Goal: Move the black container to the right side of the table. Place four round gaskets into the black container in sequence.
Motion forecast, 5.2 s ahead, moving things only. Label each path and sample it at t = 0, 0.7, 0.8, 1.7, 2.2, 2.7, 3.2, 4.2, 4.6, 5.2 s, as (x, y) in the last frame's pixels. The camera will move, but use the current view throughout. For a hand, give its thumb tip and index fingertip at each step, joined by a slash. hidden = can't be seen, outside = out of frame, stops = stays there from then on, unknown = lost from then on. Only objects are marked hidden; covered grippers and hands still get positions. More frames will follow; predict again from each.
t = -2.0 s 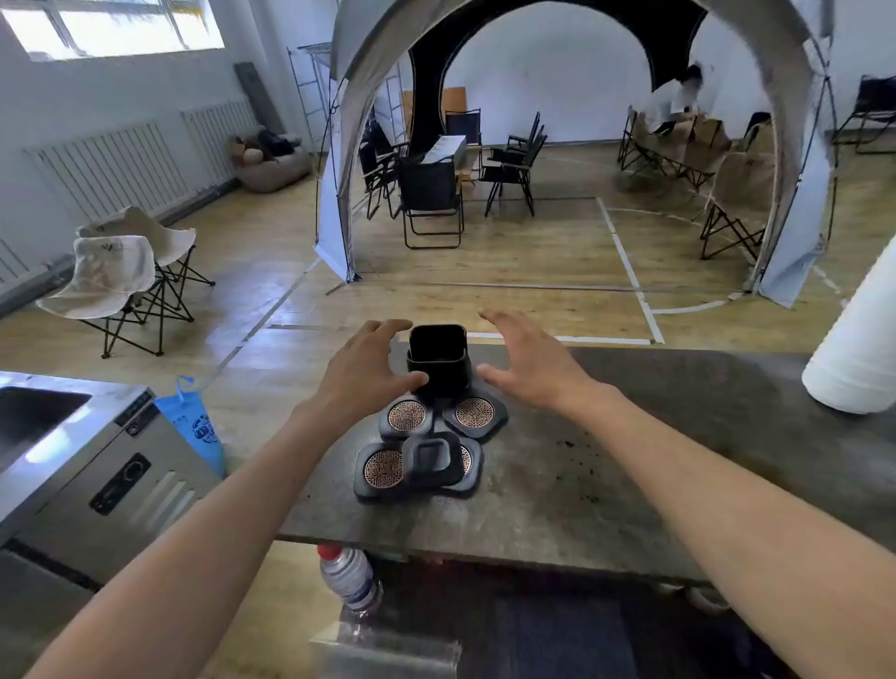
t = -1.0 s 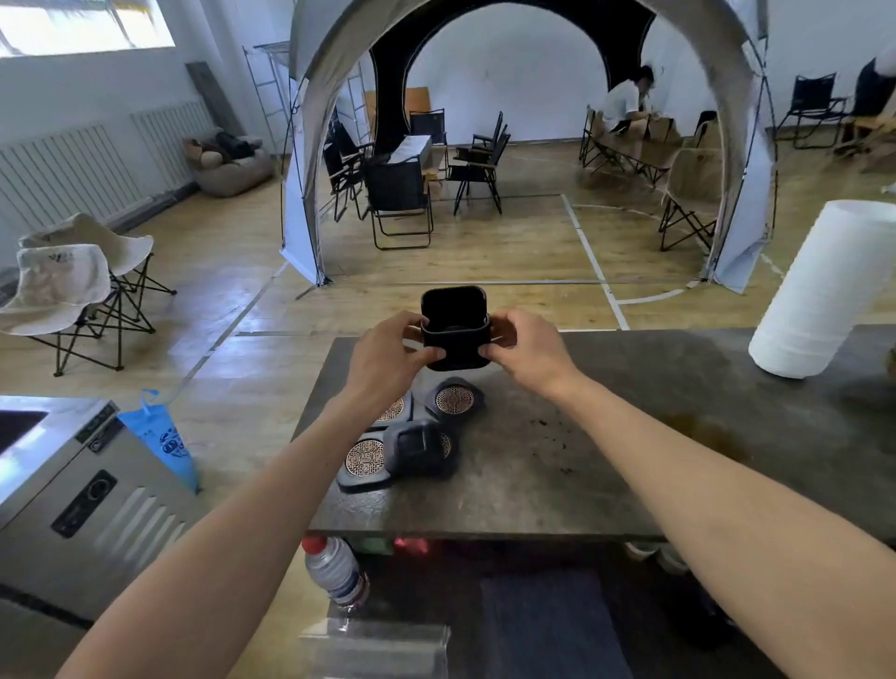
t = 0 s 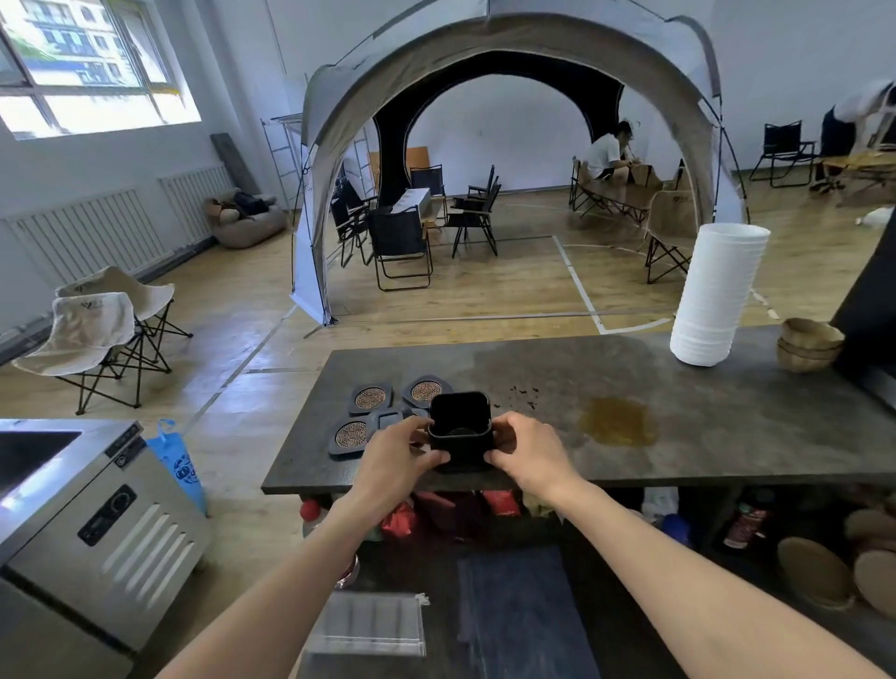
dark coaster with round copper pattern: (370, 399) (369, 399) (369, 400) (443, 378) (460, 421) (461, 432) (460, 433) (460, 433) hidden hidden
dark coaster with round copper pattern: (426, 391) (426, 391) (426, 391) (426, 391) (426, 391) (426, 391) (426, 391) (451, 398) (461, 416) (461, 433)
left hand: (448, 458)/(438, 421) (344, 390)/(341, 398) (341, 391)/(337, 406) (420, 377)/(414, 387) (437, 421)/(419, 414) (439, 436)/(413, 420) (401, 379)/(393, 388) (428, 393)/(424, 393) (440, 419)/(412, 405) (416, 414)/(396, 407)
right hand: (486, 455)/(488, 425) (390, 382)/(395, 386) (384, 389)/(390, 392) (458, 366)/(464, 359) (480, 418)/(497, 408) (481, 433)/(500, 425) (450, 370)/(452, 371) (469, 387)/(475, 391) (482, 413)/(494, 406) (491, 413)/(497, 405)

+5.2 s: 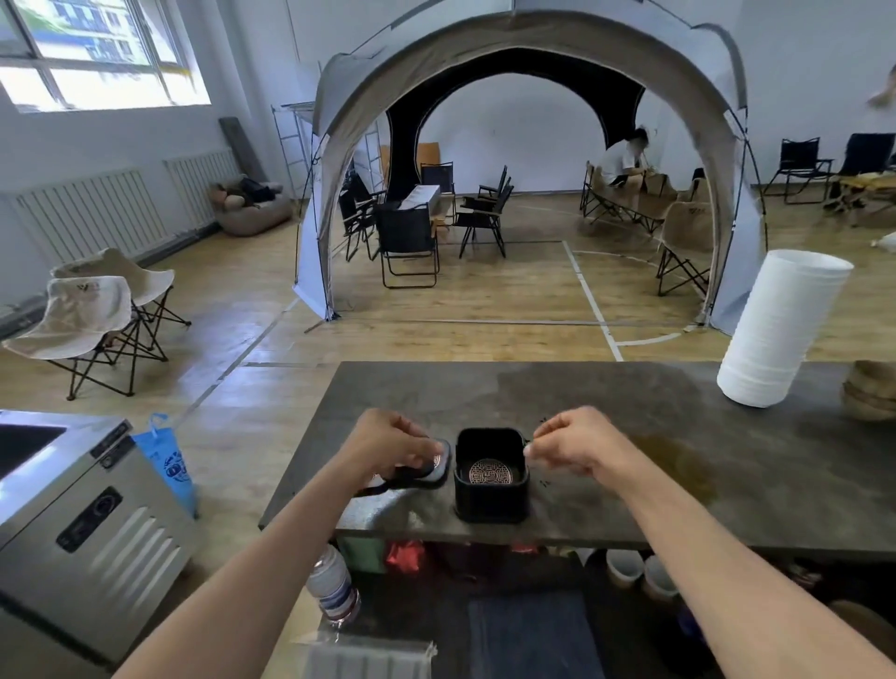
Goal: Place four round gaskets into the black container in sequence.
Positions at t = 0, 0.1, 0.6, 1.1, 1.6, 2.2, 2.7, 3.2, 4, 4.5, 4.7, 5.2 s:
dark coaster with round copper pattern: (416, 469) (416, 469) (396, 456) (424, 378) (490, 408) (491, 470) (488, 472) (488, 472) hidden hidden hidden hidden
dark coaster with round copper pattern: (440, 463) (440, 463) (440, 463) (440, 463) (440, 463) (440, 463) (440, 463) (416, 456) (489, 449) (490, 470) stops
dark coaster with round copper pattern: (370, 487) (370, 487) (370, 487) (370, 487) (370, 487) (370, 487) (370, 487) (370, 487) (370, 487) (370, 487) (370, 487) (356, 462)
left hand: (442, 453)/(419, 444) (402, 431)/(389, 435) (397, 486)/(392, 438) (405, 408)/(405, 386) (472, 407)/(469, 415) (470, 470)/(438, 469) (401, 470)/(396, 418) (406, 477)/(401, 423) (462, 445)/(440, 433) (465, 468)/(437, 459) (451, 450)/(424, 447) (342, 461)/(329, 449)
right hand: (530, 459)/(536, 449) (517, 410)/(519, 402) (409, 484)/(404, 437) (434, 386)/(432, 373) (503, 415)/(510, 419) (509, 468)/(531, 476) (484, 394)/(491, 400) (427, 451)/(443, 439) (519, 454)/(531, 438) (510, 466)/(529, 467) (515, 453)/(530, 450) (384, 457)/(397, 458)

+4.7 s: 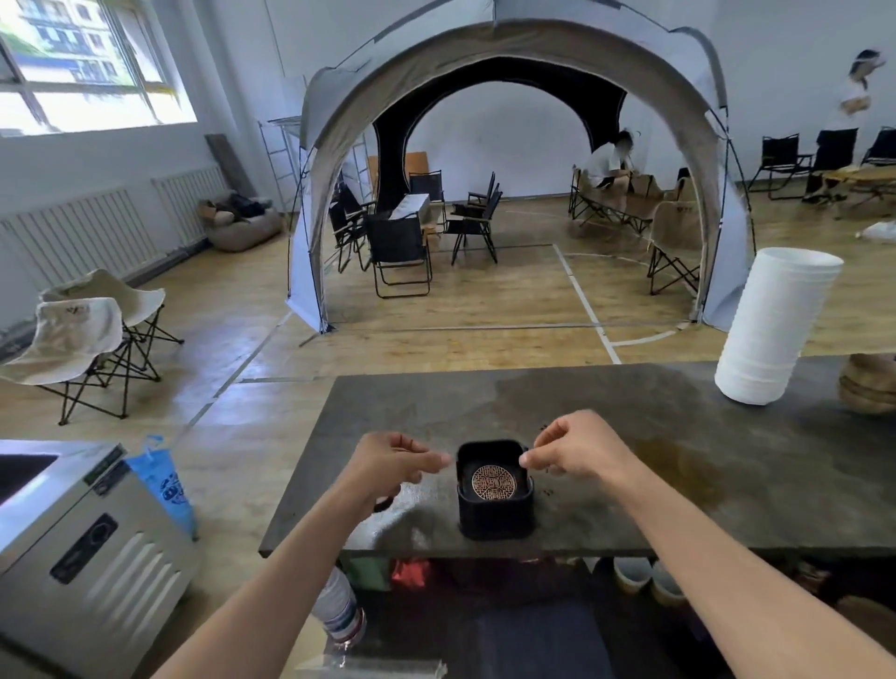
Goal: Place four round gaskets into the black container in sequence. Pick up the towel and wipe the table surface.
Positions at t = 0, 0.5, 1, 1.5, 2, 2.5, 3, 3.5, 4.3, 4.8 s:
black square container: (494, 490) (494, 490) (494, 490) (494, 490) (494, 490) (495, 487) (434, 425) (408, 389) stops
dark coaster with round copper pattern: (382, 500) (357, 481) (370, 429) (496, 464) (493, 477) (493, 474) (432, 413) (405, 379) stops
left hand: (452, 464)/(424, 462) (342, 479)/(328, 468) (354, 439)/(355, 444) (470, 466)/(447, 462) (462, 474)/(444, 467) (481, 533)/(475, 446) (414, 461)/(417, 397) (386, 418)/(395, 370) (461, 470)/(448, 435) outside/(528, 632)
right hand: (518, 464)/(533, 460) (385, 474)/(398, 475) (399, 422)/(407, 410) (515, 465)/(530, 458) (515, 470)/(530, 464) (518, 537)/(512, 439) (446, 461)/(456, 385) (415, 420)/(423, 366) (482, 448)/(486, 416) outside/(573, 614)

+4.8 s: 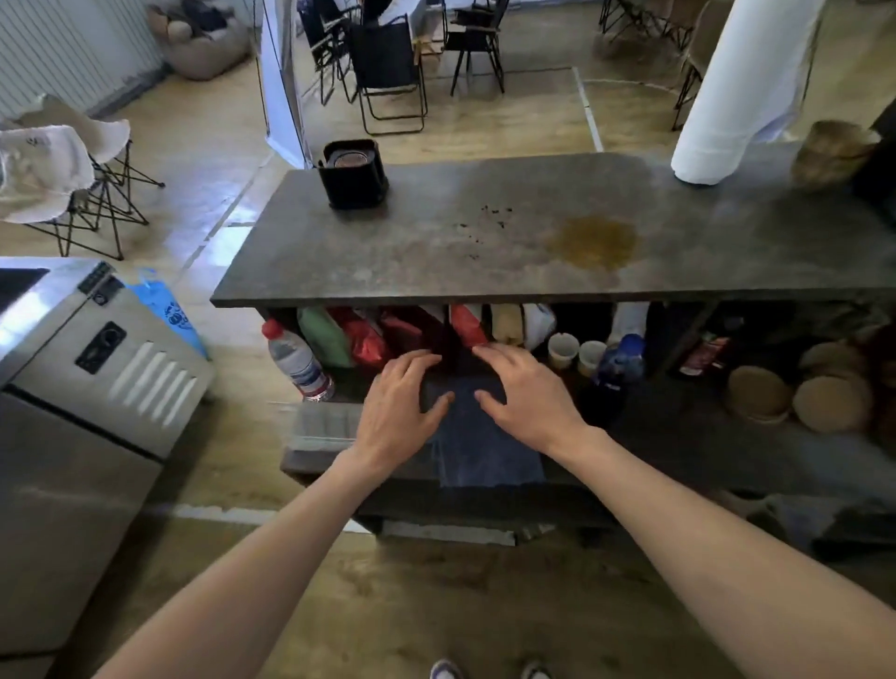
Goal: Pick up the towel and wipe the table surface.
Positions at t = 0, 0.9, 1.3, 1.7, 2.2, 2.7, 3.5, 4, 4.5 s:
blue-gray towel: (483, 434) (480, 433) (470, 461) (449, 393) (584, 288) (743, 264) (623, 255) (489, 247) (424, 282)
left hand: (447, 393)/(438, 355) (466, 428)/(452, 406) (441, 433)/(462, 420) (387, 330)/(395, 324) (539, 209)/(526, 183) (745, 207)/(728, 168) (652, 231)/(638, 199) (487, 222)/(481, 192) (403, 262)/(406, 225)
right hand: (477, 390)/(476, 343) (489, 427)/(501, 398) (480, 425)/(477, 431) (482, 333)/(471, 329) (671, 201)/(678, 199) (826, 208)/(826, 180) (658, 224)/(675, 199) (495, 215)/(511, 189) (397, 247)/(426, 229)

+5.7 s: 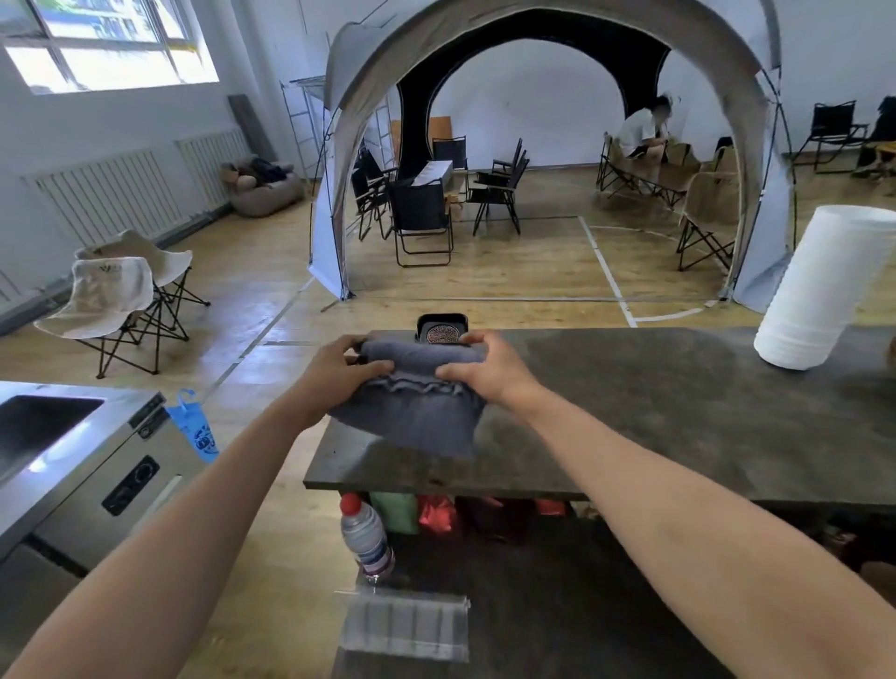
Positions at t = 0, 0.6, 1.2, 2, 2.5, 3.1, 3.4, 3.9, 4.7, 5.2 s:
blue-gray towel: (413, 392) (403, 430) (581, 418) (894, 430) (639, 389) (507, 444) (504, 465) (508, 485) (542, 528) (599, 651)
left hand: (392, 365)/(378, 339) (368, 441)/(371, 403) (577, 428)/(558, 386) (888, 434)/(850, 392) (627, 396)/(613, 361) (492, 459)/(479, 412) (509, 521)/(487, 428) (448, 520)/(467, 494) (476, 441)/(497, 462) (556, 643)/(536, 581)
right hand: (437, 370)/(460, 339) (371, 450)/(374, 412) (575, 437)/(560, 400) outside (644, 399)/(652, 361) (514, 470)/(518, 412) (530, 534)/(513, 436) (565, 535)/(547, 486) (595, 466)/(578, 469) (646, 624)/(642, 588)

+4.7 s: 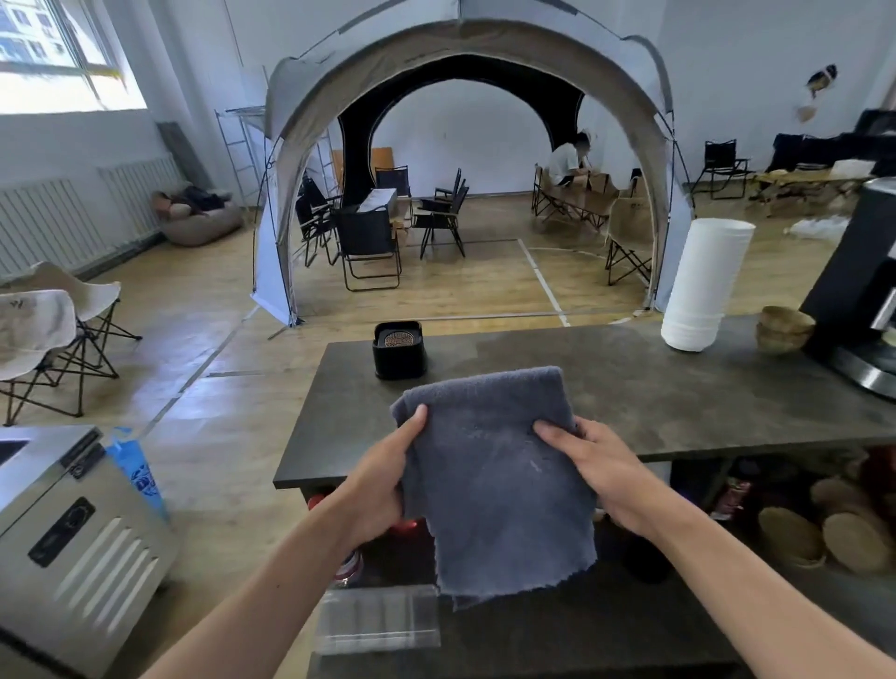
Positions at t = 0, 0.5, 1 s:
blue-gray towel: (497, 480) (552, 587) (538, 581)
left hand: (437, 414)/(456, 432) (516, 584)/(496, 539) (512, 588)/(493, 555)
right hand: (535, 422)/(522, 428) (588, 557)/(584, 532) (570, 565)/(570, 549)

